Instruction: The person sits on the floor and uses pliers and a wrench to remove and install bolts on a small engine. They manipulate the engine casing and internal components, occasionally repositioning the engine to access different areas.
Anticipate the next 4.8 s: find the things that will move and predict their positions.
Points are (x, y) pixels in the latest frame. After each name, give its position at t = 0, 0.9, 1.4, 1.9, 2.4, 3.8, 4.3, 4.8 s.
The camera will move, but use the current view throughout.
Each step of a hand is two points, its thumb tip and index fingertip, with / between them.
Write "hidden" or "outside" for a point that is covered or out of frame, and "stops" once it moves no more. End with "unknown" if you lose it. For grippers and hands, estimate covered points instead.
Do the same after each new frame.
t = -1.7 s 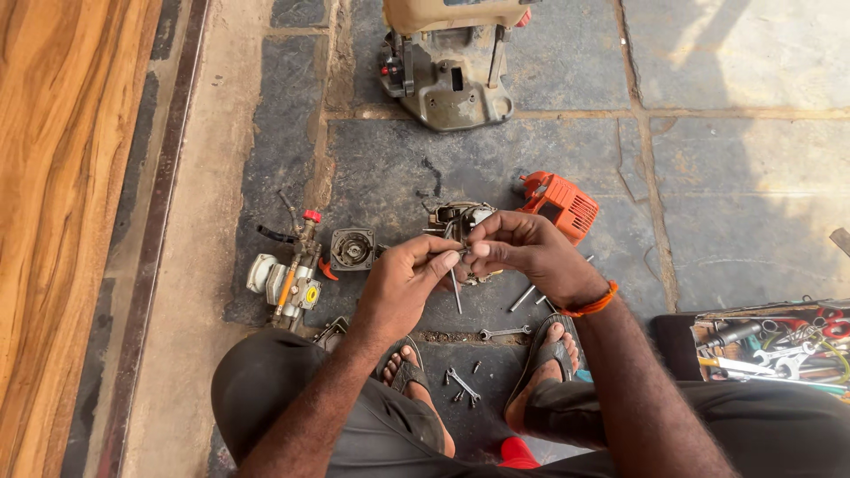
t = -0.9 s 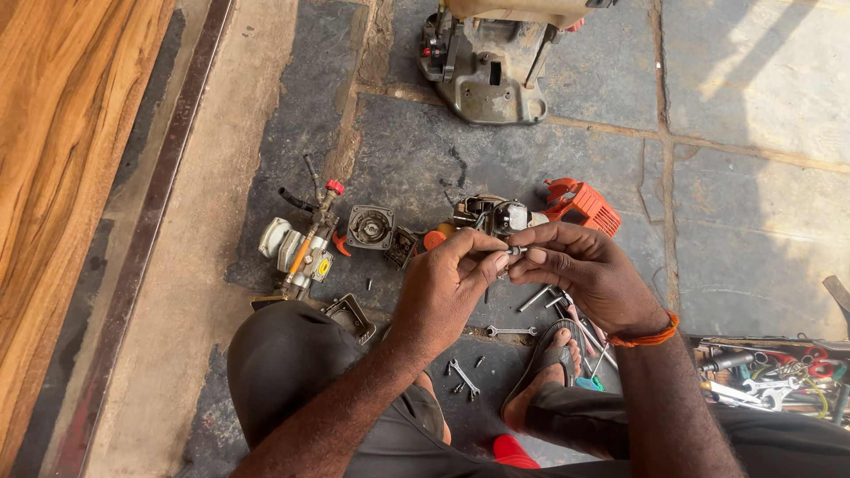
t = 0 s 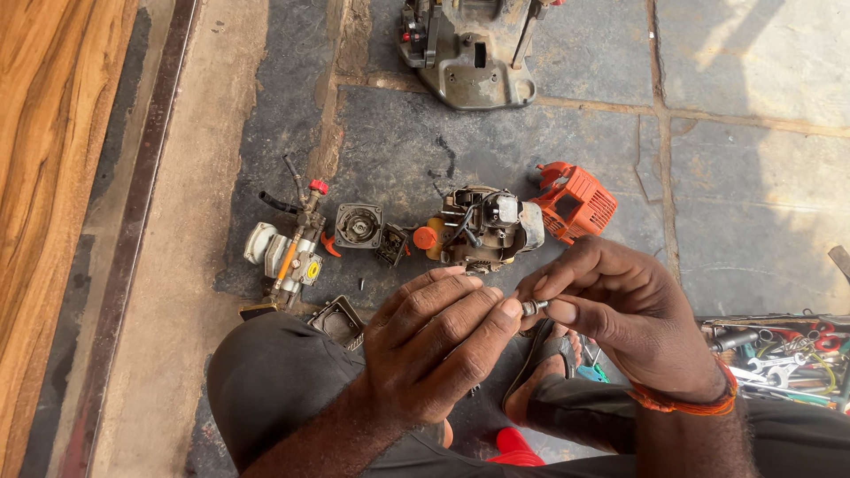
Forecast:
larger open-ended wrench: (511, 324) (511, 324) (511, 324) (502, 323) hidden (474, 279) (478, 273) (482, 267)
L-shaped hex key: hidden (466, 265) (460, 262) (447, 254) (444, 265) (447, 290) stops
small metal bolt: (534, 307) (480, 245) (472, 257) (456, 249) (448, 258) (455, 261) (456, 256) (464, 264)
left hand: (525, 328)/(514, 306) (469, 266)/(461, 267) (465, 269)/(460, 269) (447, 262)/(447, 258) (451, 275)/(444, 275) (457, 264)/(459, 271) (456, 261)/(459, 267) (459, 261)/(465, 268)
right hand: (561, 307)/(552, 295) (521, 263)/(513, 264) (562, 304)/(570, 306) (518, 334)/(518, 323) (527, 288)/(517, 295) (491, 305)/(490, 311) (491, 307)/(493, 309) (499, 311)/(498, 317)

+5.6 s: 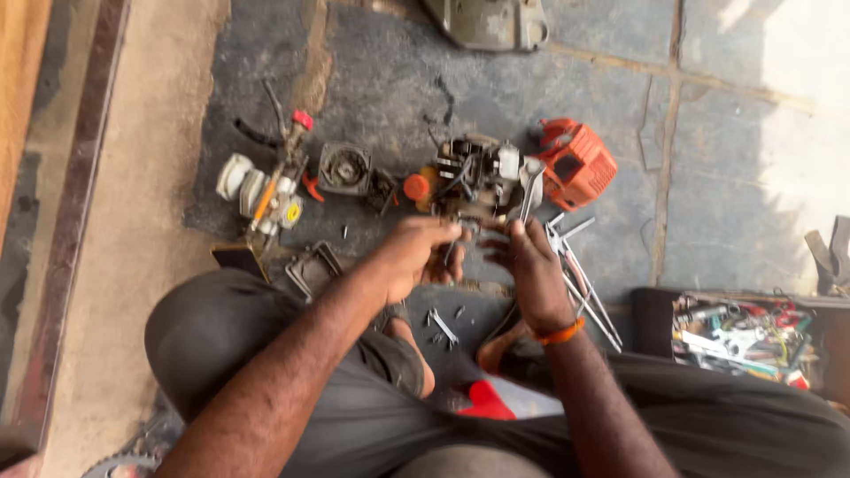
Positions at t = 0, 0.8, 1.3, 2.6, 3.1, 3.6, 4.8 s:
larger open-ended wrench: (527, 198) (450, 215) hidden hidden (464, 256) (464, 277) hidden
L-shaped hex key: (450, 250) (434, 229) (423, 215) hidden hidden (416, 196) hidden
small metal bolt: (467, 234) (453, 221) (443, 213) hidden hidden hidden hidden
left hand: (454, 226)/(466, 238) (445, 216)/(441, 223) (406, 179)/(419, 195) (396, 176)/(408, 194) (391, 167)/(404, 183) (398, 173)/(414, 184) (366, 212)/(358, 184)
right hand: (518, 227)/(501, 230) (464, 239)/(450, 249) (538, 277)/(530, 265) (466, 279)/(471, 281) (472, 278)/(475, 276) (488, 274)/(488, 275) (442, 206)/(435, 203)

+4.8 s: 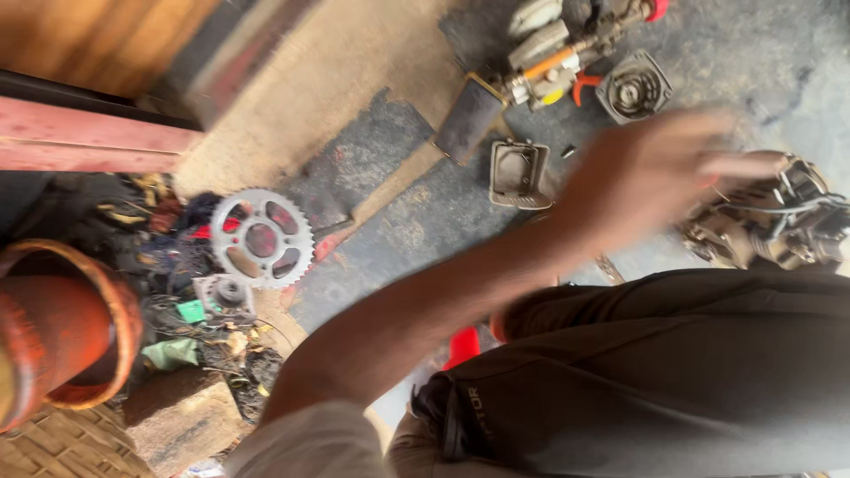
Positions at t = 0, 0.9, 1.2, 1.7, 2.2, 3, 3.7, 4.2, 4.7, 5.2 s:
small engine with yellow fuel tank: (768, 219) (768, 219) (768, 219) (768, 219) (768, 219) (768, 219) (751, 226) (719, 220) (742, 289) (735, 291)
left hand: (691, 179)/(710, 144) (498, 209)/(489, 203) (510, 172)/(497, 165) (532, 267)/(527, 266) (476, 210)/(468, 204) outside (744, 251)/(807, 197) (715, 257)/(781, 203) (788, 285)/(802, 224) (796, 223)/(761, 200)
right hand: (677, 210)/(670, 200) (651, 324)/(644, 315) (656, 306)/(647, 298) outside outside outside outside outside outside (821, 331)/(782, 292)

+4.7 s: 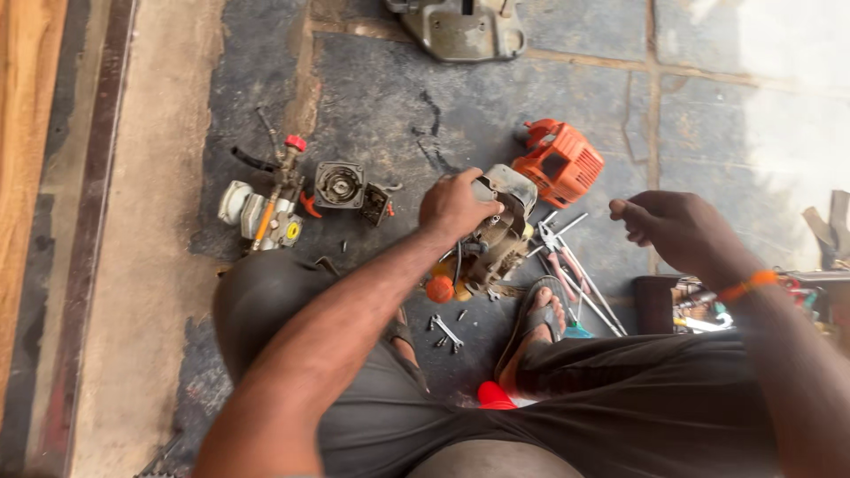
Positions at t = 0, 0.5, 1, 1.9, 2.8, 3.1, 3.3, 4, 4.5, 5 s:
small engine with yellow fuel tank: (486, 236) (493, 237) (462, 237) (516, 197) (527, 174) (591, 139) (606, 121) (620, 128) (500, 192) (476, 211)
metal sprocket stand with legs: outside outside outside outside outside (105, 351) (151, 199) (467, 217) hidden hidden
left hand: (503, 211)/(479, 174) (465, 181)/(455, 178) (457, 182)/(439, 182) (543, 149)/(511, 140) (181, 470)/outside (161, 354)/(133, 355) (244, 240)/(203, 210) (462, 262)/(455, 236) (425, 126)/(465, 143) (382, 139)/(414, 158)
right hand: (620, 210)/(625, 221) (561, 210)/(524, 209) (518, 240)/(496, 239) (557, 157)/(515, 165) (557, 160)/(512, 157) (600, 155)/(550, 143) (616, 148)/(565, 132) (672, 172)/(621, 142) (582, 206)/(529, 204) (542, 240)/(504, 244)

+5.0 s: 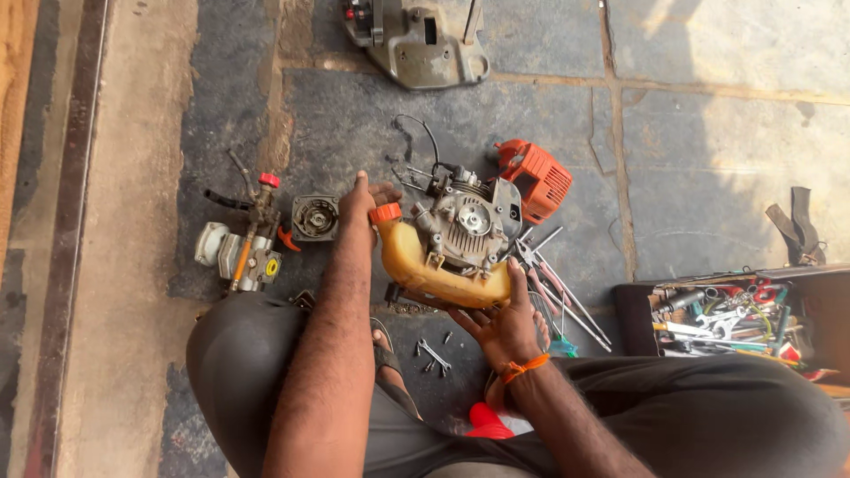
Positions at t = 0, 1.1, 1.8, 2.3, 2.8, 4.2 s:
small engine with yellow fuel tank: (452, 236) (476, 234) (462, 234) (446, 221) (461, 226) (465, 227)
L-shaped hex key: hidden hidden (513, 266) (509, 258) (509, 250) (506, 247)
left hand: (355, 171)/(388, 187) (476, 183)/(435, 145) (477, 198)/(455, 164) (439, 175)/(426, 160) (456, 181)/(438, 159) (461, 178)/(439, 154)
right hand: (516, 262)/(481, 267) (490, 329)/(488, 326) (539, 269)/(532, 269) (531, 262)/(530, 261) (529, 252)/(531, 251) (519, 258)/(527, 246)

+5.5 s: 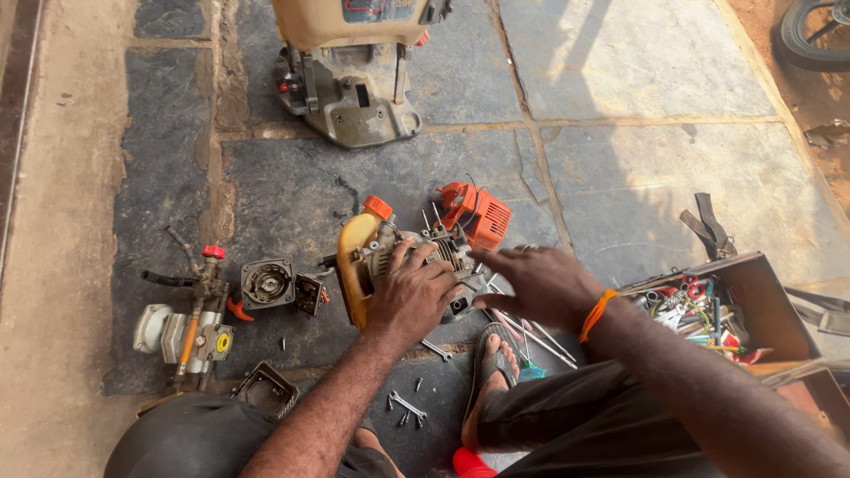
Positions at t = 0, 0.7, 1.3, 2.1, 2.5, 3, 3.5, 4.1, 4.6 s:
pliers with reddish handles: (511, 316) (500, 307) (499, 302) (520, 280) (499, 300) (532, 287) (502, 306) (534, 296) (499, 299)
right hand: (476, 306)/(467, 250) (498, 329)/(508, 304) (498, 303)/(513, 309) (536, 296)/(547, 278) (517, 325)/(528, 304) (536, 304)/(547, 285) (518, 331)/(530, 309) (549, 316)/(522, 304) (501, 335)/(506, 305)

